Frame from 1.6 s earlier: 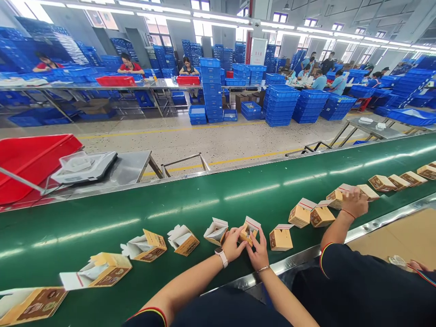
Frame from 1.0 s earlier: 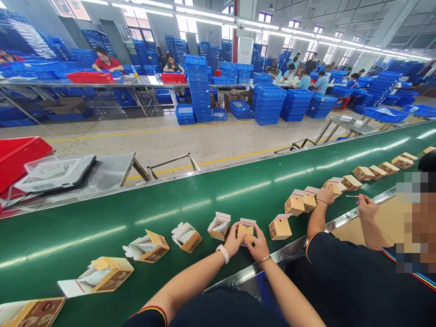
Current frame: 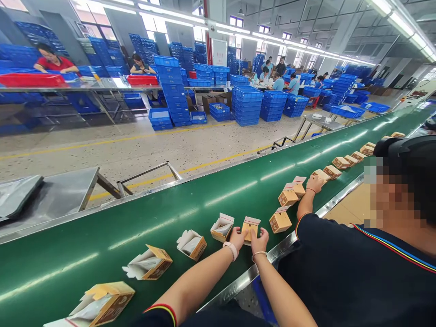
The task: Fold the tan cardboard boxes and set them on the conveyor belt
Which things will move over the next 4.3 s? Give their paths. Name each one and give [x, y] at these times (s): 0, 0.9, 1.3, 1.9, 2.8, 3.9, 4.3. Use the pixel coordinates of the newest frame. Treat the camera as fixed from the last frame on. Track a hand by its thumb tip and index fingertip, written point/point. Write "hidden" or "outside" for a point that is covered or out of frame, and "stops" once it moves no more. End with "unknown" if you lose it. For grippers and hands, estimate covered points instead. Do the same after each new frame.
tan cardboard box: [250, 230] [266, 220] stops
tan cardboard box: [222, 227] [235, 246] [241, 240] [250, 236] hidden [298, 197] [298, 197]
tan cardboard box: [191, 244] [191, 244] [191, 244] [191, 244] [191, 244] [257, 242] [257, 229]
left hand: [247, 231]/[243, 230] [231, 263]/[232, 242] [237, 249]/[242, 240] [248, 234]/[245, 229] [234, 256]/[232, 258] [254, 253]/[246, 237] [250, 246]/[251, 232]
right hand: [254, 230]/[259, 227] [239, 258]/[239, 238] [238, 251]/[237, 246] [251, 234]/[254, 232] unknown

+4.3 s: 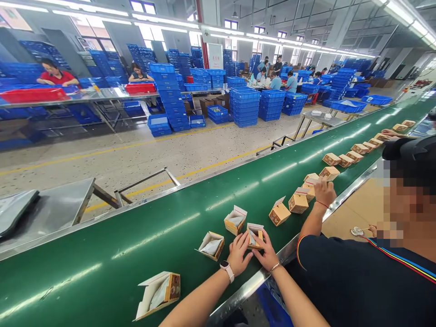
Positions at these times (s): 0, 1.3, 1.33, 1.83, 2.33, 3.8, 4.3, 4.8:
tan cardboard box: [255, 236] [277, 221] stops
tan cardboard box: [236, 220] [253, 205] [254, 203] [276, 206] stops
tan cardboard box: [212, 245] [212, 245] [212, 245] [244, 253] [240, 249] [258, 235] [267, 234] [273, 228]
left hand: [250, 252]/[251, 236] [253, 274]/[248, 278] [251, 273]/[247, 277] [233, 278]/[232, 257] [236, 260]/[240, 247] [255, 227]/[253, 228] unknown
right hand: [253, 248]/[253, 237] [255, 203]/[252, 205] [257, 201]/[254, 203] [254, 264]/[245, 265] [242, 259]/[242, 247] [261, 229]/[261, 233] [263, 229]/[263, 228] [261, 237]/[272, 225]

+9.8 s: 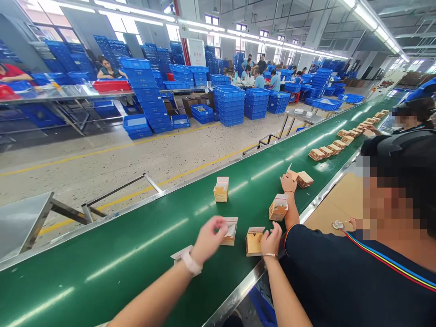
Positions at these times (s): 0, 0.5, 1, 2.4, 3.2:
tan cardboard box: [221, 189] [228, 191] [180, 209] [202, 195] [202, 195]
tan cardboard box: [278, 207] [270, 195] [260, 178] [238, 255] [249, 252]
left hand: [226, 226]/[226, 221] [223, 194]/[223, 198] [177, 216]/[177, 209] [237, 248]/[236, 245] [228, 243]/[229, 237]

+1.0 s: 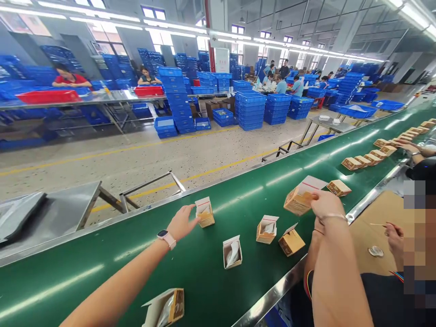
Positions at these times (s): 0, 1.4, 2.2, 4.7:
tan cardboard box: [204, 213] [243, 207] stops
tan cardboard box: [302, 196] [267, 272] [277, 270] hidden
tan cardboard box: hidden outside outside [139, 313]
left hand: [198, 218]/[199, 211] [253, 259]/[252, 255] [247, 254]/[248, 247] [180, 286]/[174, 286]
right hand: [311, 202]/[306, 202] [261, 257]/[264, 266] [259, 265]/[267, 249] unknown

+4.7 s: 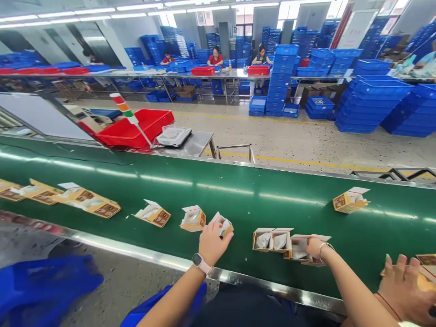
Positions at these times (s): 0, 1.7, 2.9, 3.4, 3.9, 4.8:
tan cardboard box: [350, 201] [350, 201] [350, 201] [345, 196] [342, 195] [281, 240]
tan cardboard box: hidden [236, 220] hidden hidden [229, 233] [229, 233]
tan cardboard box: hidden [211, 214] hidden hidden [210, 230] [210, 230]
tan cardboard box: hidden [209, 215] hidden hidden hidden [229, 233]
tan cardboard box: [220, 226] [186, 211] hidden hidden hidden [211, 231]
tan cardboard box: [193, 218] [175, 209] hidden hidden hidden [196, 227]
left hand: [232, 232]/[228, 230] [177, 205]/[171, 213] unknown

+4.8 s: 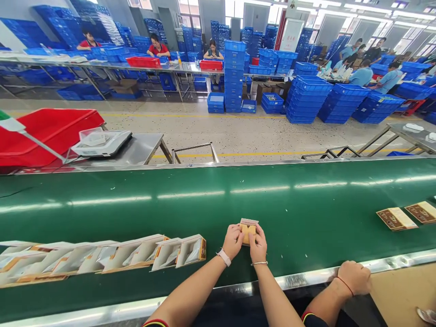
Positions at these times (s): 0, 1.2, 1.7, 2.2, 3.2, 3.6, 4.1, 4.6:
tan cardboard box: [248, 232] [369, 261] stops
tan cardboard box: [192, 250] [236, 255] [249, 253] [284, 251] stops
tan cardboard box: [167, 254] [167, 254] [167, 254] [224, 244] [254, 239] [260, 240] [292, 235] [292, 235]
tan cardboard box: [140, 253] [140, 253] [140, 253] [140, 253] [140, 253] [140, 253] [252, 230] [257, 259]
left hand: [243, 234]/[244, 236] [232, 269]/[237, 263] [249, 247]/[245, 239] [227, 275]/[222, 255] [254, 235]/[250, 226] [245, 283]/[246, 276] [242, 277]/[242, 276] [247, 279]/[252, 260]
right hand: [249, 234]/[248, 235] [240, 268]/[240, 253] [250, 250]/[257, 246] [299, 229]/[288, 216] [256, 236]/[261, 236] [254, 246]/[260, 241] [254, 241]/[253, 232] [259, 274]/[257, 266]

